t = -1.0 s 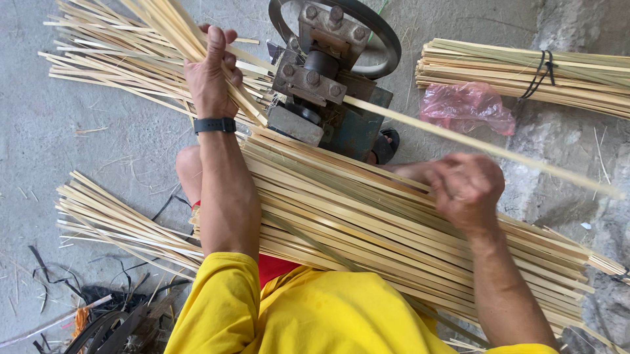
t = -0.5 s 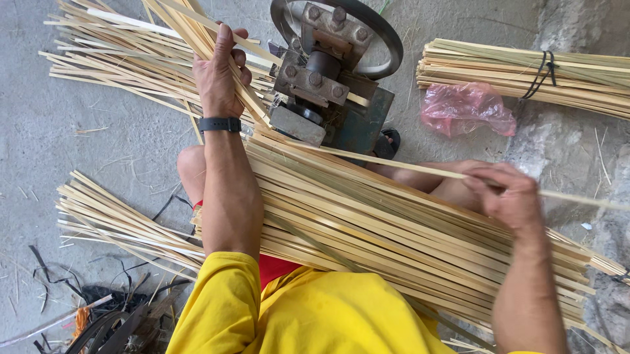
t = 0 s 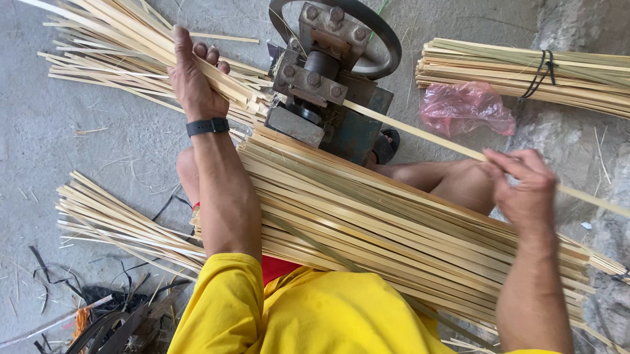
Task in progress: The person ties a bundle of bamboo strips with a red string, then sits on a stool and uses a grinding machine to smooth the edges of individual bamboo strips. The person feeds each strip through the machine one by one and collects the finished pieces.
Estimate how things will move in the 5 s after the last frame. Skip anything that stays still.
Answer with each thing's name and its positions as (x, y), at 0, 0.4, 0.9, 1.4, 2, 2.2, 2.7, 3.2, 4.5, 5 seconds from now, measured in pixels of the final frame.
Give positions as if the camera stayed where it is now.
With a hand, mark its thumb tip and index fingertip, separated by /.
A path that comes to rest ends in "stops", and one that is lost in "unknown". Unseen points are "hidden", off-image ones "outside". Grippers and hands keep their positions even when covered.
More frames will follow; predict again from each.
loose bunch of bamboo strips: (167, 51) (197, 47) (189, 48) (180, 45) (201, 47) (196, 49) (167, 52) (189, 42) (191, 42) (202, 39)
single bamboo strip: hidden (352, 97) (489, 177) hidden hidden hidden hidden hidden hidden hidden
single bamboo strip: hidden hidden hidden (427, 136) (472, 195) (468, 202) hidden hidden hidden hidden
single bamboo strip: hidden hidden hidden hidden (201, 34) (199, 35) (491, 175) hidden hidden hidden
left hand: (177, 32)/(191, 36) (220, 32)/(211, 23) (195, 29)/(205, 26) (202, 33)/(198, 29) (218, 30)/(215, 23) (209, 30)/(208, 24) (174, 29)/(185, 35) (218, 33)/(212, 29) (213, 30)/(212, 32) (224, 27)/(226, 28)
right hand: (483, 165)/(488, 157) (400, 187)/(404, 182) (505, 184)/(511, 180) (428, 167)/(433, 160) (432, 186)/(436, 183) (440, 193)/(443, 189) (515, 187)/(519, 180) (439, 167)/(442, 158) (400, 169)/(399, 162) (422, 192)/(424, 180)

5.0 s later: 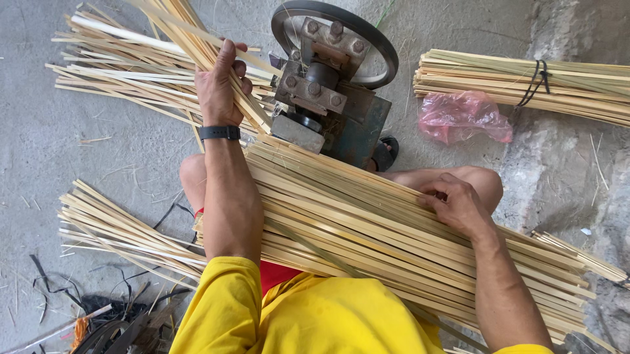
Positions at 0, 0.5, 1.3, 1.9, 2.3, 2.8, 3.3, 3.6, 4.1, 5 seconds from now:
loose bunch of bamboo strips: (205, 55) (169, 56) (195, 57) (204, 55) (205, 58) (176, 60) (206, 57) (179, 60) (192, 60) (183, 65)
single bamboo strip: (207, 37) (464, 210) hidden hidden hidden hidden hidden hidden hidden hidden
single bamboo strip: hidden hidden (498, 173) (430, 195) hidden hidden hidden hidden hidden hidden
single bamboo strip: hidden hidden hidden (348, 108) (494, 175) hidden hidden hidden hidden hidden
single bamboo strip: hidden hidden hidden hidden (199, 40) (443, 149) (448, 194) hidden hidden hidden
single bamboo strip: hidden hidden hidden hidden hidden hidden (230, 52) (489, 181) hidden hidden
left hand: (226, 43)/(227, 44) (188, 45)/(199, 53) (224, 49)/(212, 41) (230, 46)/(223, 41) (221, 46)/(221, 43) (194, 45)/(198, 46) (222, 43)/(219, 41) (192, 44)/(201, 50) (215, 48)/(208, 43) (192, 46)/(202, 51)
right hand: (420, 199)/(421, 188) (472, 189)/(475, 177) (506, 173)/(510, 177) (410, 187)/(411, 181) (502, 175)/(506, 178) (417, 172)/(425, 166) (438, 192)/(439, 187) (504, 188)/(511, 184) (441, 171)/(448, 162) (481, 200)/(480, 194)

